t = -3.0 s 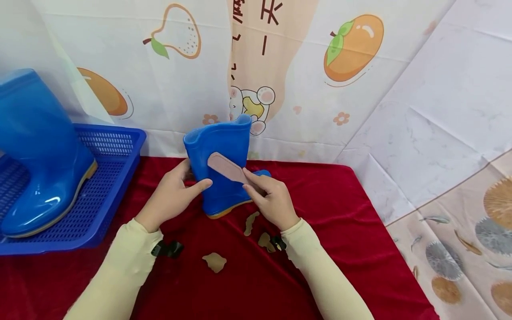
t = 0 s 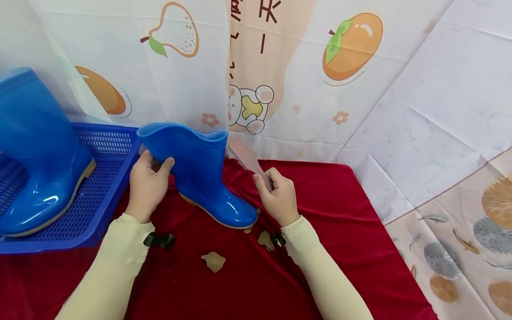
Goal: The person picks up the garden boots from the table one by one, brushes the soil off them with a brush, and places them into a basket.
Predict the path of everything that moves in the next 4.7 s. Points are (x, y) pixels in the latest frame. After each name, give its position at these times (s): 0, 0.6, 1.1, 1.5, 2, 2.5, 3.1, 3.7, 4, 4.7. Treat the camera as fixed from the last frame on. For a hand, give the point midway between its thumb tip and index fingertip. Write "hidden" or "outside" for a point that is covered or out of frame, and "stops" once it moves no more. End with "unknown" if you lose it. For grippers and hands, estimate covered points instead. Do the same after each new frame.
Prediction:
blue rubber boot: (198, 174) (198, 165) (196, 179) (203, 189) (204, 189) (208, 189) (217, 177) (214, 176) (214, 174) (222, 182)
pink brush: (250, 162) (253, 160) (248, 163) (249, 165) (241, 175) (240, 169) (250, 159) (246, 163) (251, 159) (244, 163)
left hand: (163, 153) (167, 156) (165, 153) (178, 158) (192, 176) (204, 172) (193, 159) (197, 171) (197, 167) (203, 172)
right hand: (258, 183) (260, 183) (256, 183) (254, 184) (247, 190) (250, 189) (258, 182) (254, 182) (257, 181) (253, 181)

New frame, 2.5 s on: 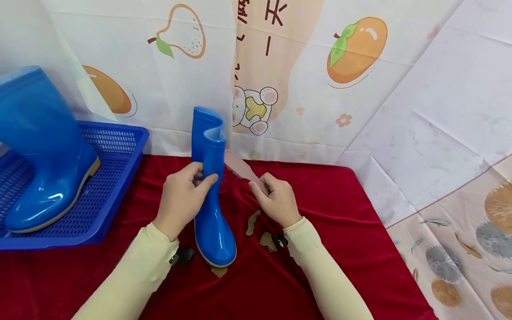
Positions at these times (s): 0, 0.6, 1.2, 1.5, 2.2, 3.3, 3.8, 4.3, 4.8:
blue rubber boot: (212, 188) (222, 177) (218, 176) (219, 174) (226, 182) (223, 180) (222, 180) (216, 176) (221, 176)
pink brush: (244, 170) (254, 160) (250, 163) (255, 160) (248, 163) (238, 170) (237, 174) (241, 170) (234, 170)
brown strip of soil: hidden (231, 168) (224, 168) (225, 166) (231, 172) (224, 172) (231, 167) (219, 163) (227, 169)
left hand: (208, 172) (198, 159) (201, 171) (201, 167) (207, 172) (204, 167) stops
right hand: (253, 189) (262, 182) (257, 183) (261, 181) (257, 182) (246, 178) (244, 181) (250, 179) (245, 180)

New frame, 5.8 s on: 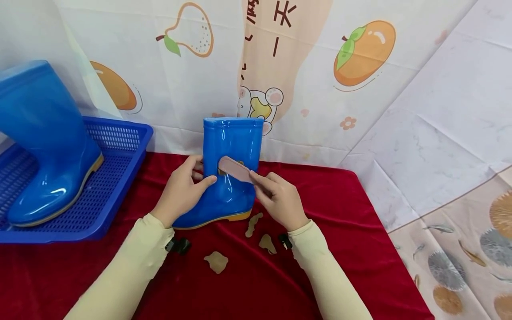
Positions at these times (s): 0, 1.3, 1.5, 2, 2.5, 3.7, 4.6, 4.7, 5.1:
pink brush: (242, 173) (244, 174) (245, 167) (239, 175) (236, 175) (249, 172) (244, 175) (241, 171) (234, 179)

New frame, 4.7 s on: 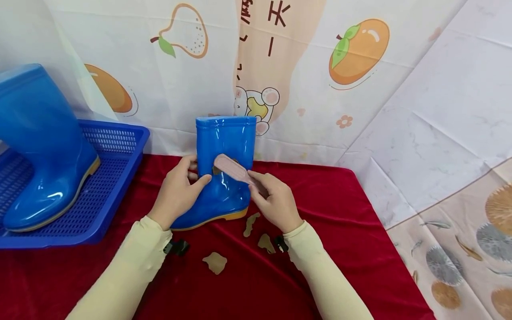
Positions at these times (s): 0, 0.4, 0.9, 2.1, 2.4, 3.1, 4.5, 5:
pink brush: (238, 172) (231, 180) (236, 173) (232, 177) (234, 178) (234, 175) (244, 169) (246, 169)
brown strip of soil: (220, 171) (228, 165) (228, 165) (231, 164) (230, 163) (232, 162) (229, 169) (227, 167)

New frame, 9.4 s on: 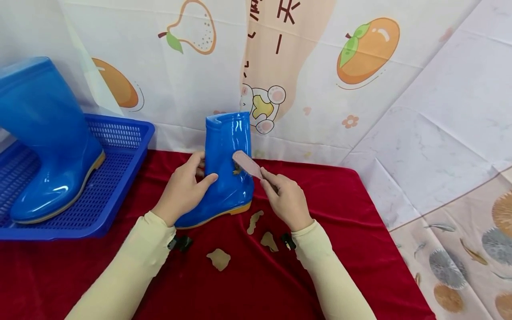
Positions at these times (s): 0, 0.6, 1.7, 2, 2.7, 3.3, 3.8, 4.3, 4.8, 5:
pink brush: (253, 168) (253, 165) (257, 170) (257, 168) (256, 171) (246, 174) (260, 178) (255, 169) (265, 172) (266, 167)
brown strip of soil: (238, 169) (241, 171) (239, 171) (238, 170) (235, 169) (243, 162) (243, 160) (250, 179) (256, 198) (260, 200)
left hand: (209, 165) (210, 165) (205, 163) (204, 162) stops
right hand: (260, 175) (261, 172) (265, 176) (264, 175) (261, 177) (254, 179) (265, 182) (262, 176) (272, 178) (273, 175)

